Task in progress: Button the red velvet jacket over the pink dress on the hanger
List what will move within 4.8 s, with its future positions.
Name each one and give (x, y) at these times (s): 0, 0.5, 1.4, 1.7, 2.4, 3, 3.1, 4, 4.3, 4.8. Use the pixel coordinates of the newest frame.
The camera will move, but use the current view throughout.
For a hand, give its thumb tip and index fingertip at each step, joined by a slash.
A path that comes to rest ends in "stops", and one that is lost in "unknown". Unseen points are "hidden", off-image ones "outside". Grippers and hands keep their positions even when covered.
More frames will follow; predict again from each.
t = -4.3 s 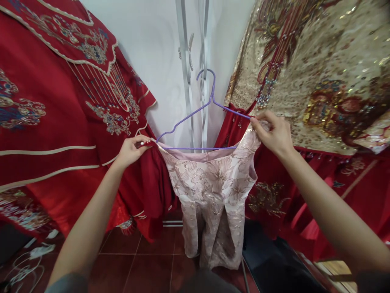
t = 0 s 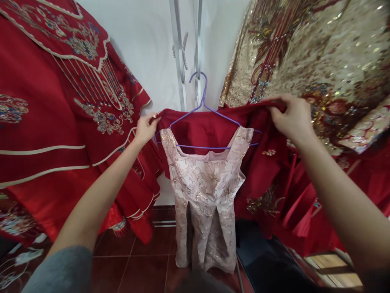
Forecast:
red velvet jacket: (210, 137) (203, 142) (211, 161) (211, 162) (206, 161) stops
left hand: (161, 118)/(162, 118) (159, 135)/(157, 135) (170, 134)/(165, 139) (158, 121)/(154, 127) (202, 151)/(196, 147) (202, 151)/(202, 149) (202, 152)/(201, 149) (200, 151)/(202, 147) (199, 152)/(203, 149) (206, 151)/(203, 152)
right hand: (269, 109)/(261, 103) (248, 134)/(254, 130) (217, 134)/(224, 126) (214, 152)/(217, 142) (210, 148)/(214, 141) (209, 150)/(210, 145) (209, 149)/(211, 145) (209, 148)/(210, 145) stops

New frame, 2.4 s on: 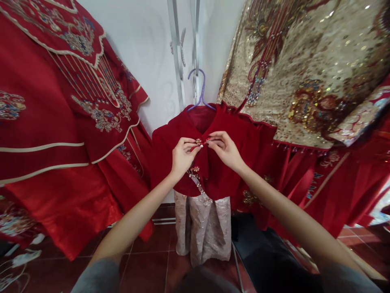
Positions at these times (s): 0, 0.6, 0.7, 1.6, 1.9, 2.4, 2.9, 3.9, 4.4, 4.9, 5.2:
left hand: (201, 147)/(195, 143) (201, 147)/(201, 145) (201, 147)/(200, 145) (199, 147)/(200, 143) (198, 148)/(202, 145) (205, 147)/(202, 147) (204, 147)/(205, 147) (200, 148)/(206, 148) (189, 151)/(204, 155) (185, 166)/(185, 167) (182, 163)/(178, 162)
right hand: (209, 144)/(212, 137) (207, 145)/(209, 141) (208, 145)/(210, 141) (208, 144)/(208, 141) (207, 142)/(207, 139) (206, 143)/(207, 139) (207, 143)/(206, 136) (225, 162)/(226, 153) (198, 180)/(195, 168) (187, 170)/(191, 167) (189, 167)/(194, 166)

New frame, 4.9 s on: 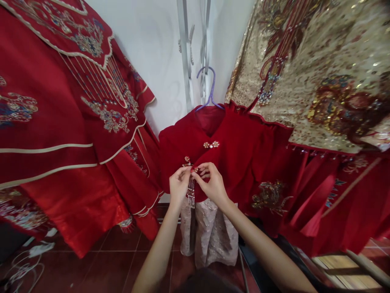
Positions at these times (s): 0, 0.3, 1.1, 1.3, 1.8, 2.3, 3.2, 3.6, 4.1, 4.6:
left hand: (192, 169)/(192, 169) (189, 165)/(185, 163) (192, 166)/(189, 164) (192, 165)/(189, 160) (191, 166)/(191, 163) (198, 187)/(195, 183) (203, 190)/(202, 181) (204, 189)/(201, 184) (203, 190)/(201, 186) (192, 189)/(191, 183)
right hand: (195, 173)/(199, 169) (197, 169)/(201, 169) (195, 163)/(197, 163) (195, 162)/(198, 162) (196, 160)/(196, 161) (209, 181)/(207, 176) (214, 185)/(217, 187) (209, 186)/(211, 187) (206, 186)/(208, 184) (214, 186)/(213, 184)

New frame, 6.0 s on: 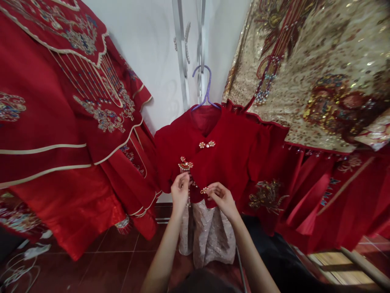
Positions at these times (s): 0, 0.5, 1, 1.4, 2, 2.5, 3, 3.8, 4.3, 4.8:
red velvet jacket: (206, 155) (206, 157) (208, 158) (211, 159) (209, 161) (208, 138) (202, 133) (202, 134) (154, 163) (149, 175)
pink brocade dress: (207, 225) (207, 225) (207, 225) (207, 225) (207, 225) (207, 225) (207, 225) (207, 225) (214, 208) (212, 202)
left hand: (190, 176)/(189, 174) (188, 164)/(187, 163) (200, 150)/(201, 144) (210, 148)/(209, 146) (202, 143)/(201, 134) (169, 136)/(169, 134) (160, 115)/(159, 113) (161, 117)/(158, 116) (151, 121)/(149, 119) (158, 143)/(159, 142)
right hand: (207, 191)/(208, 189) (207, 196)/(206, 194) (215, 204)/(218, 201) (230, 202)/(233, 202) (218, 151)/(217, 141) (221, 145)/(250, 126) (235, 136)/(246, 126) (274, 136)/(260, 127) (249, 129)/(243, 125) (245, 127)/(244, 126)

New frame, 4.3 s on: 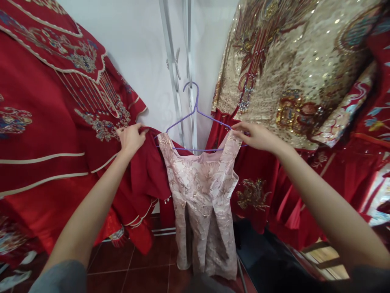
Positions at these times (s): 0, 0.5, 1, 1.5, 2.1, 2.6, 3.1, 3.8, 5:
red velvet jacket: (151, 169) (146, 180) (171, 185) (151, 181) (184, 205) (189, 202) (185, 208) (176, 198) (150, 177)
pink brocade dress: (203, 199) (203, 199) (209, 199) (200, 199) (225, 222) (231, 218) (228, 216) (217, 210) (207, 203)
left hand: (147, 130)/(145, 128) (154, 150)/(155, 149) (164, 141)/(167, 139) (142, 148)/(142, 148) (190, 166)/(200, 167) (192, 169)/(199, 169) (196, 170)/(203, 171) (167, 155)/(170, 154) (154, 140)/(161, 139)
right hand: (234, 134)/(230, 131) (231, 133)/(231, 132) (233, 130)/(233, 132) (251, 141)/(250, 144) (249, 156)/(249, 159) (277, 143)/(277, 145) (250, 131)/(251, 133) (234, 124)/(236, 128) (235, 124)/(241, 130)

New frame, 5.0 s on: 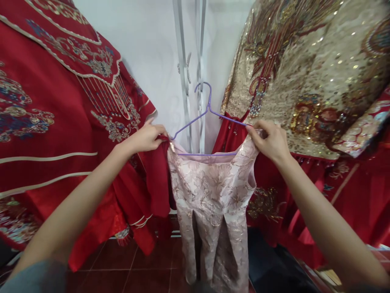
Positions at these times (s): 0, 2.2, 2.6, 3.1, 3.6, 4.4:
red velvet jacket: (157, 177) (199, 148) (205, 147) (213, 145) (204, 143) (211, 171)
pink brocade dress: (214, 208) (215, 210) (214, 206) (213, 205) (204, 233) (204, 233)
purple wire hanger: (208, 132) (208, 137) (210, 135) (208, 134) (204, 114) (204, 114)
left hand: (163, 141)/(169, 140) (180, 130)/(181, 131) (182, 131)/(183, 132) (180, 130)/(181, 133) (158, 136)/(157, 134) (200, 152)/(198, 146)
right hand: (247, 128)/(252, 134) (233, 144)/(231, 141) unknown

